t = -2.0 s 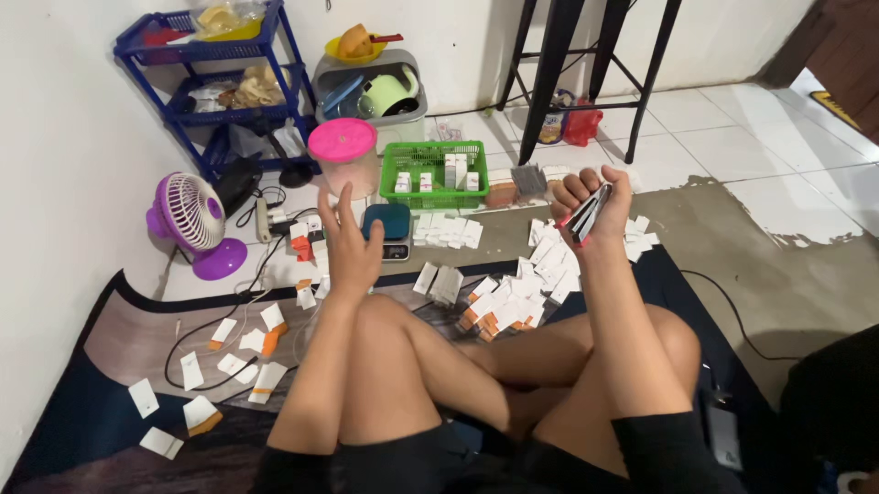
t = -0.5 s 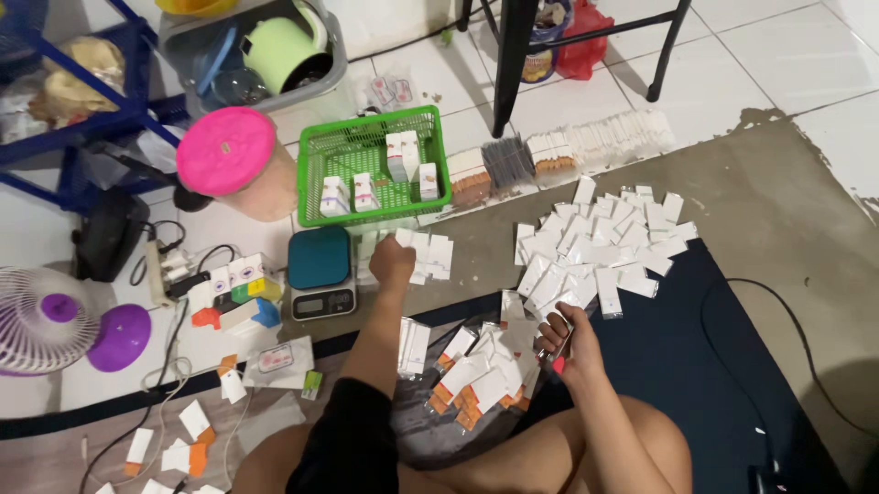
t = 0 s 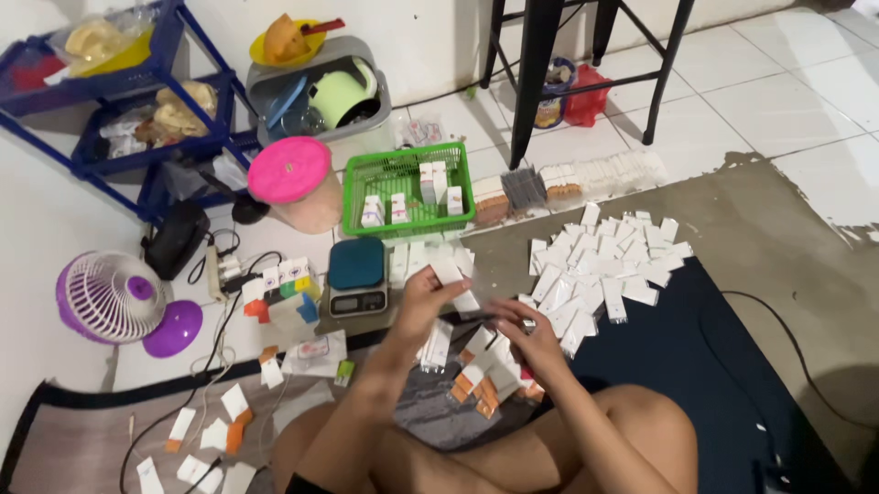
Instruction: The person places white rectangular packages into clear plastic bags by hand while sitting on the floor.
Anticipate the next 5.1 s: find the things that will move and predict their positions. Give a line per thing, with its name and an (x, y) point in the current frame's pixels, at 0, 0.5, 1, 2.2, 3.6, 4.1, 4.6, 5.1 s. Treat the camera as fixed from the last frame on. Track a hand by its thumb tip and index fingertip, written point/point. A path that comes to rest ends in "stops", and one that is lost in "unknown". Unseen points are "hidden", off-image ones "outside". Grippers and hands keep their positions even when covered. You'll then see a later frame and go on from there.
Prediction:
small metal and red stapler: (526, 343) (517, 322) (515, 330) (525, 332) (494, 348) (501, 336) stops
white package in clear bag: (455, 284) (460, 316) (465, 325) (468, 338) (451, 322) (467, 347) stops
left hand: (470, 284)/(461, 275) (440, 312)/(438, 308) (444, 322)/(446, 321) (449, 346)/(457, 336) (432, 314)/(434, 318) (467, 334)/(462, 329) (468, 337)/(467, 329) (453, 326)/(457, 314)
right hand: (495, 321)/(496, 303) (485, 310)/(490, 303) (486, 320)/(485, 316) (493, 338)/(487, 331) (467, 337)/(466, 335) (474, 335)/(475, 312) (477, 334)/(475, 329) (475, 332)/(480, 327)

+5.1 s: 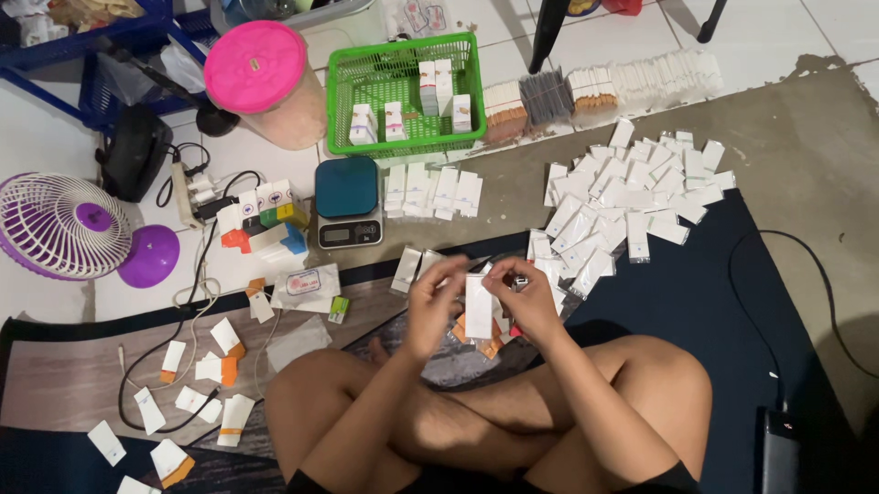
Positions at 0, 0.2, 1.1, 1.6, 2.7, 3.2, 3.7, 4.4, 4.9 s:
small metal and red stapler: (518, 288) (519, 287) (520, 303) (528, 303) (550, 283) (560, 282) (563, 280) (556, 283) (528, 278)
white package in clear bag: (478, 306) (478, 304) (473, 301) (498, 305) (477, 284) (393, 269) (413, 259) stops
white package in clear bag: hidden hidden hidden hidden hidden hidden hidden (449, 174) (470, 253)
left hand: (461, 274)/(466, 259) (484, 291)/(474, 283) (474, 284)/(470, 282) (503, 307)/(501, 304) (469, 291)/(467, 285) (379, 273)/(382, 270) (403, 228)/(405, 234) (444, 189)/(435, 181) (502, 257)/(484, 248)
right hand: (485, 279)/(491, 272) (487, 276)/(495, 272) (494, 267)/(491, 264) (550, 275)/(550, 272) (572, 248)/(569, 246) (581, 245)/(575, 244) (581, 243)/(574, 242) (568, 246)/(562, 243) (495, 264)/(494, 256)

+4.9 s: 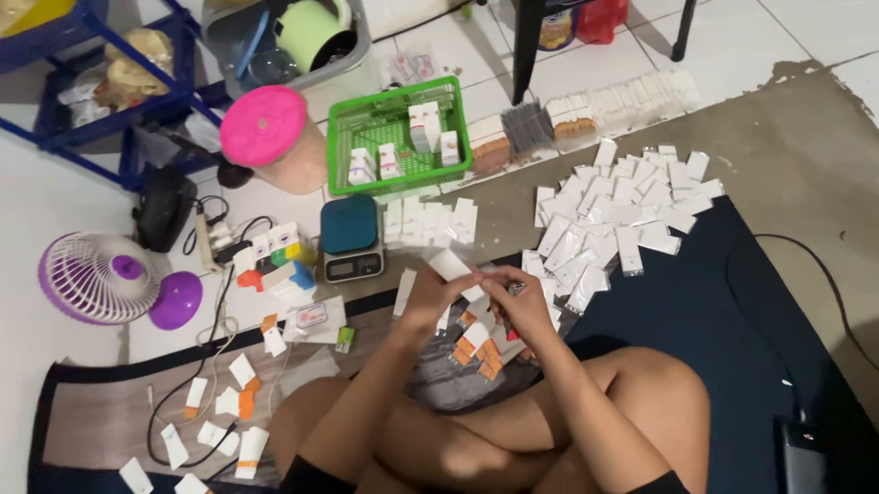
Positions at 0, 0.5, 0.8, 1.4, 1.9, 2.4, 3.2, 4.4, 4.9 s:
white package in clear bag: (457, 274) (459, 294) (461, 300) (467, 296) (472, 291) (473, 296) (471, 304) (466, 302) (458, 295)
left hand: (486, 276)/(472, 269) (434, 283)/(434, 287) (426, 302)/(424, 300) (433, 301)/(429, 299) (418, 286)/(418, 286) (440, 297)/(440, 294) (453, 299)/(450, 293) (451, 303)/(444, 287) (459, 300)/(456, 312)
right hand: (482, 283)/(481, 276) (484, 287)/(487, 283) (485, 295)/(485, 287) (492, 291)/(491, 284) (497, 288)/(496, 282) (486, 291)/(486, 280) (490, 293)/(484, 287) (486, 304)/(484, 291) (477, 304)/(478, 303)

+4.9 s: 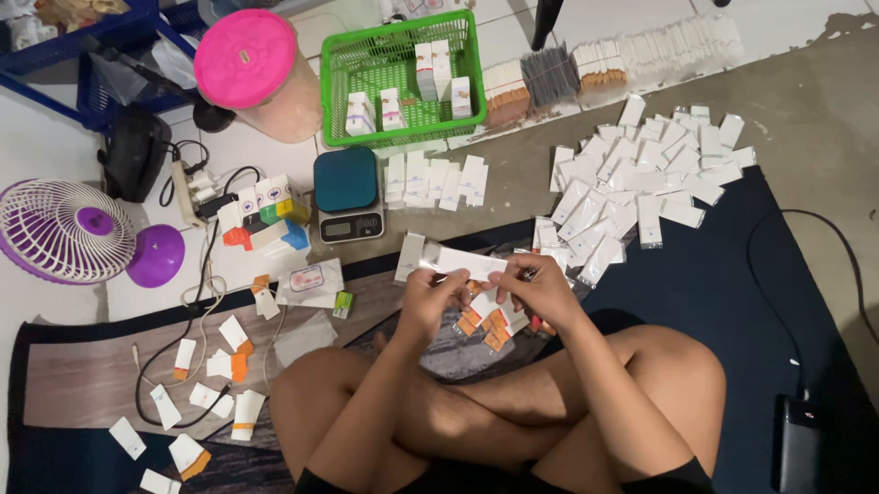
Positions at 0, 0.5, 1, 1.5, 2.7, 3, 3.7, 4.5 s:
small metal and red stapler: (530, 284) (506, 301) (508, 297) (517, 297) (545, 267) (538, 270) (544, 277) (532, 275)
white package in clear bag: (468, 265) (454, 266) (457, 265) (471, 266) (487, 266) (488, 275) (485, 291) (477, 269)
left hand: (470, 271)/(466, 282) (470, 262)/(472, 264) (461, 257)/(464, 268) (473, 264)/(466, 275) (458, 271)/(460, 268) (458, 271)/(459, 265) (465, 284)/(466, 272) (473, 271)/(462, 254)
right hand: (489, 276)/(490, 274) (470, 285)/(471, 281) (474, 279)/(475, 276) (495, 260)/(494, 257) (512, 250)/(509, 249) (507, 256)/(505, 254) (511, 276)/(501, 266) (496, 273)/(498, 253)

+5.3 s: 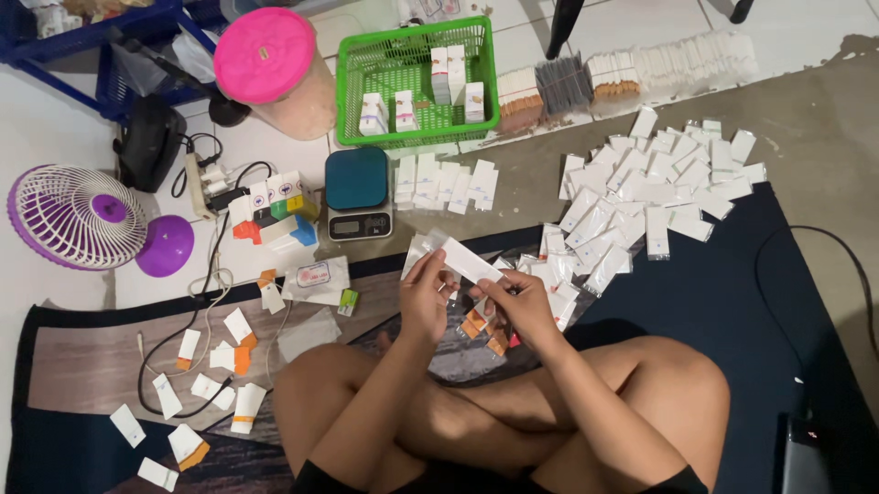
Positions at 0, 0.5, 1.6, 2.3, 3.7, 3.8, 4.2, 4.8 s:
small metal and red stapler: (512, 305) (558, 291) (535, 286) (534, 279) (529, 283) (531, 282) (551, 290) (542, 303)
white package in clear bag: (468, 262) (449, 254) (489, 314) (491, 301) (489, 306) (491, 311) (517, 306) (514, 309)
left hand: (443, 254)/(445, 255) (431, 246)/(427, 241) (487, 282)/(485, 271) (496, 288)/(489, 279) (492, 283)/(490, 281) (500, 290)/(495, 286) (508, 298)/(504, 295) (522, 305)/(520, 307)
right hand: (477, 281)/(478, 289) (536, 295)/(536, 272) (500, 278)/(498, 270) (500, 276)/(510, 268) (495, 274)/(495, 264) (495, 274)/(499, 269) (579, 258)/(564, 275) (573, 264)/(559, 291)

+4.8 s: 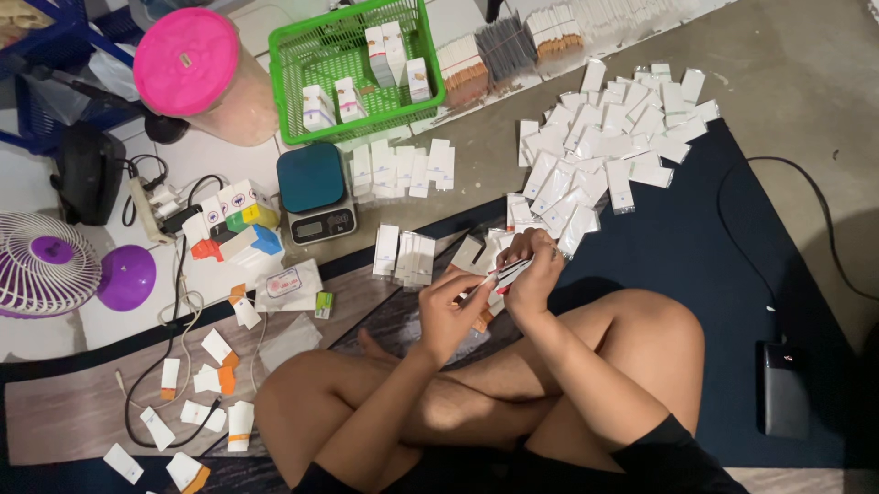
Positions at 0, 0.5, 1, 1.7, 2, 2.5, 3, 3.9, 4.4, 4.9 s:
small metal and red stapler: (511, 274) (516, 264) (538, 251) (540, 250) (539, 250) (537, 250) (523, 245) (495, 243) (505, 239) (501, 247)
white package in clear bag: (483, 285) (493, 284) (354, 239) (390, 254) (388, 256) hidden hidden hidden hidden hidden
white package in clear bag: hidden hidden hidden hidden hidden (438, 157) (425, 148) (447, 245) (456, 244) (455, 258)
left hand: (491, 281)/(489, 283) (495, 297)/(497, 275) (347, 250)/(346, 242) (395, 250)/(383, 242) (392, 245)/(380, 245) (445, 175)/(429, 168) (447, 162)/(440, 159) (421, 237)/(415, 231) (426, 249)/(424, 244) (443, 253)/(441, 246)
right hand: (536, 231)/(526, 260) (537, 221)/(528, 243) (565, 202)/(553, 227) (561, 204)/(549, 229) (559, 204)/(548, 229) (554, 204)/(546, 229) (536, 205)/(529, 221) (458, 245)/(462, 228) (470, 240)/(476, 239) (465, 242)/(467, 235)

